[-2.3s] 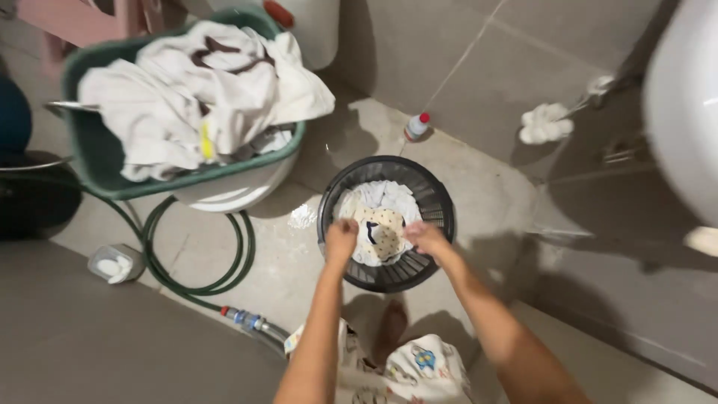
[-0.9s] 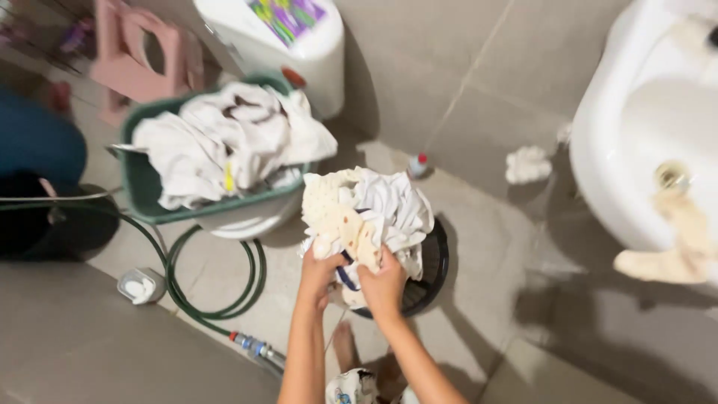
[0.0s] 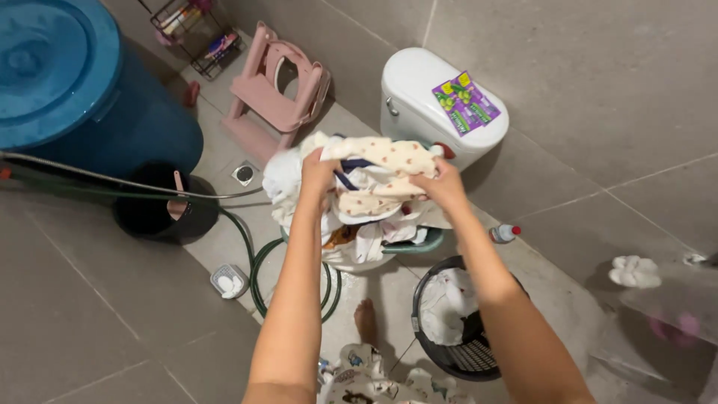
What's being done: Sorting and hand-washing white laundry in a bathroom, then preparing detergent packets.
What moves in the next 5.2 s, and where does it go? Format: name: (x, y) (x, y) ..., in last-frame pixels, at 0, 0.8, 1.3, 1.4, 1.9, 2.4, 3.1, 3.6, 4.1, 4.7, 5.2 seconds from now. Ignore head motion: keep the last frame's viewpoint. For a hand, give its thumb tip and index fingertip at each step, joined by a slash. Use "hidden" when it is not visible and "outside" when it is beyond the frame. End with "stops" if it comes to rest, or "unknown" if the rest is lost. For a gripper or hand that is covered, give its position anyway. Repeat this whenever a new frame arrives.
bundle of white and cream dotted clothes: (357, 180) (366, 201) (360, 203) (302, 190) stops
bundle of white clothes with red and navy trim: (447, 305) (447, 305) (447, 305) (447, 305) (447, 305) (449, 294) (464, 302) (479, 276) (372, 195) (379, 200) (375, 194)
left hand: (339, 168)/(341, 155) (343, 184)/(329, 173) (356, 211)/(347, 196) (380, 223)/(374, 209) (454, 301)/(447, 294) (437, 305)/(416, 310) (464, 317)/(460, 307) (474, 309)/(464, 292) (342, 213)/(337, 193) (368, 207)/(321, 193) (321, 188)/(328, 167)
right hand: (410, 180)/(413, 165) (406, 217)/(415, 191) (428, 220)/(435, 205) (447, 233)/(454, 219) (492, 311)/(503, 303) (454, 308)/(477, 293) (472, 314)/(480, 301) (497, 310)/(514, 286) (395, 210)/(407, 195) (428, 178)/(431, 177) (419, 193)/(420, 183)

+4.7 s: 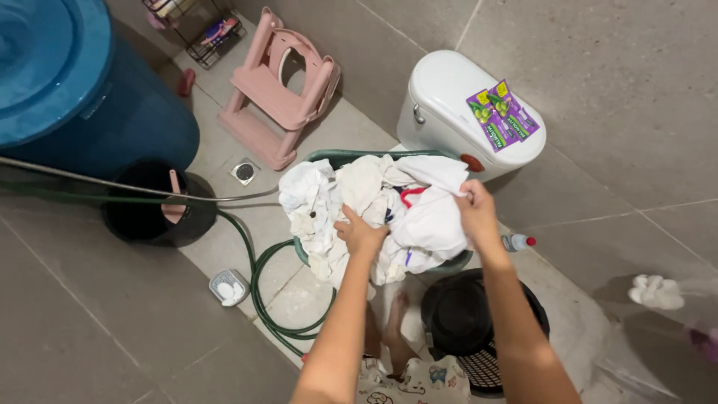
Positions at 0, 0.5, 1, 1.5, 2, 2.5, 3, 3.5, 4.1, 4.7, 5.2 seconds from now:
white and purple toothbrush: (408, 259) (413, 255) (418, 250) (423, 244) (509, 327) outside outside outside outside outside outside
left hand: (389, 220)/(339, 203) (338, 198)/(346, 175) (339, 208)/(331, 189) (361, 219)/(351, 190) (455, 257)/(461, 231) (596, 383)/(611, 365) outside outside outside outside outside
right hand: (458, 194)/(462, 193) (445, 207)/(446, 198) (398, 254)/(416, 250) (421, 256)/(434, 251) (517, 344)/(510, 345) outside outside outside outside outside outside

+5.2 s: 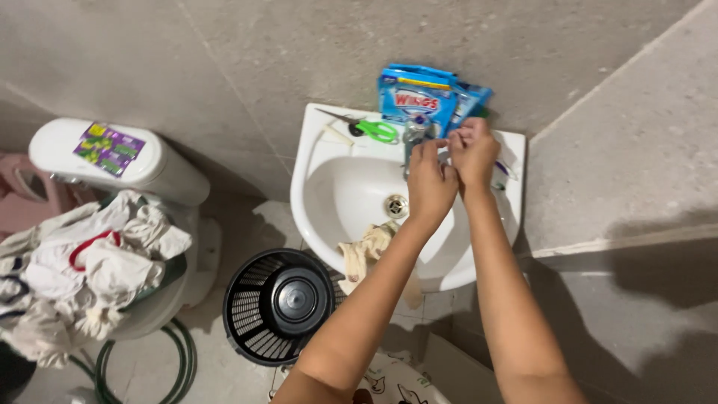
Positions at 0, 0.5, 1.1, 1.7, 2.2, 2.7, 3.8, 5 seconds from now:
round black laundry basket: (284, 306) (284, 306) (284, 306) (270, 304) (261, 318) (199, 403) outside outside
bunch of blue Wings detergent packets: (429, 101) (400, 114) hidden hidden hidden hidden hidden hidden
left hand: (443, 166)/(443, 142) (315, 190)/(306, 169) (197, 323)/(192, 314) (233, 345)/(218, 350) (233, 381)/(224, 378) outside outside outside
right hand: (455, 133)/(465, 126) (329, 171)/(332, 164) (258, 299)/(264, 296) (323, 297)/(334, 286) (323, 302)/(325, 289) (269, 338)/(264, 323) outside (215, 389)/(205, 386)

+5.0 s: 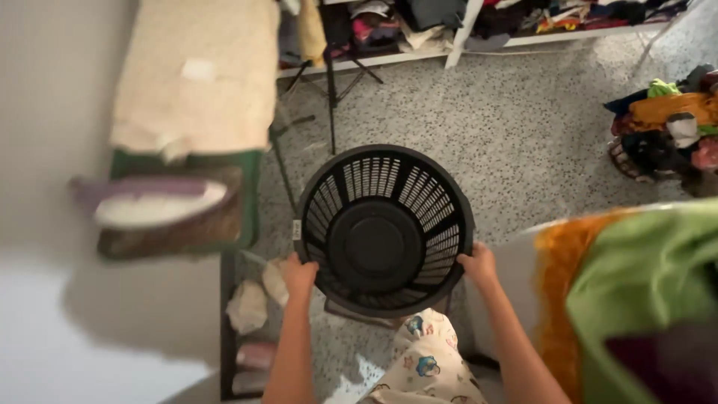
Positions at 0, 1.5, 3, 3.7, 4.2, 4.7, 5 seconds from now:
round black laundry basket: (384, 230) (358, 171) (289, 22) outside stops
left hand: (314, 267)/(299, 256) (300, 191)/(292, 188) (252, 45)/(239, 45) outside outside outside outside
right hand: (459, 261)/(462, 251) (416, 199)/(424, 191) (304, 50)/(312, 51) outside outside outside outside

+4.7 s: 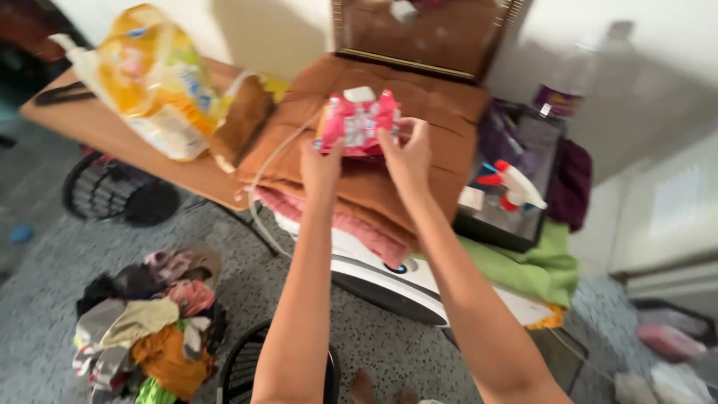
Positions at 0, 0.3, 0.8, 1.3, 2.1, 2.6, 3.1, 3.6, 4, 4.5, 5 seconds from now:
bunch of pink detergent packets: (359, 123) (427, 151) outside outside outside outside outside outside outside outside outside
left hand: (340, 140)/(323, 145) (389, 172)/(377, 166) outside outside outside outside outside outside outside outside outside
right hand: (380, 132)/(400, 127) (450, 177)/(471, 167) outside outside outside outside outside outside outside outside outside

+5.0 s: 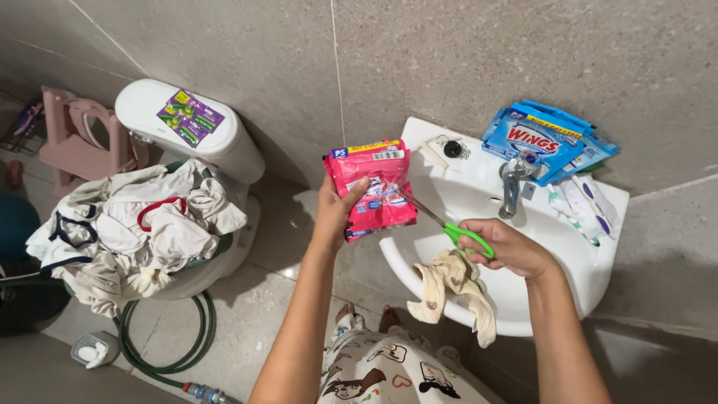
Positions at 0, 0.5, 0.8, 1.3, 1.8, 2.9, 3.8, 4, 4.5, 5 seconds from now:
bunch of pink detergent packets: (371, 189) (394, 194) (395, 198) (395, 202) (397, 203) (398, 208) (412, 204) (411, 208) (421, 208) (429, 218)
green-handled scissors: (451, 229) (447, 221) (444, 224) (444, 228) (443, 232) (450, 249) (497, 267) hidden hidden hidden
left hand: (364, 179)/(355, 162) (383, 181)/(381, 169) (385, 185)/(382, 174) (386, 190)/(383, 176) (385, 189)/(390, 182) (389, 196)/(385, 182) (414, 197)/(398, 181) (401, 198)/(395, 182) (402, 201)/(392, 179) (450, 233)/(427, 190)
right hand: (463, 243)/(461, 247) (453, 240)/(452, 231) (449, 243)/(454, 238) (450, 243)/(453, 243) (450, 251)/(451, 243) (449, 252)/(456, 229) (443, 203)/(449, 204) (454, 201)/(454, 205) (485, 191)/(475, 193) (468, 202)/(455, 199)

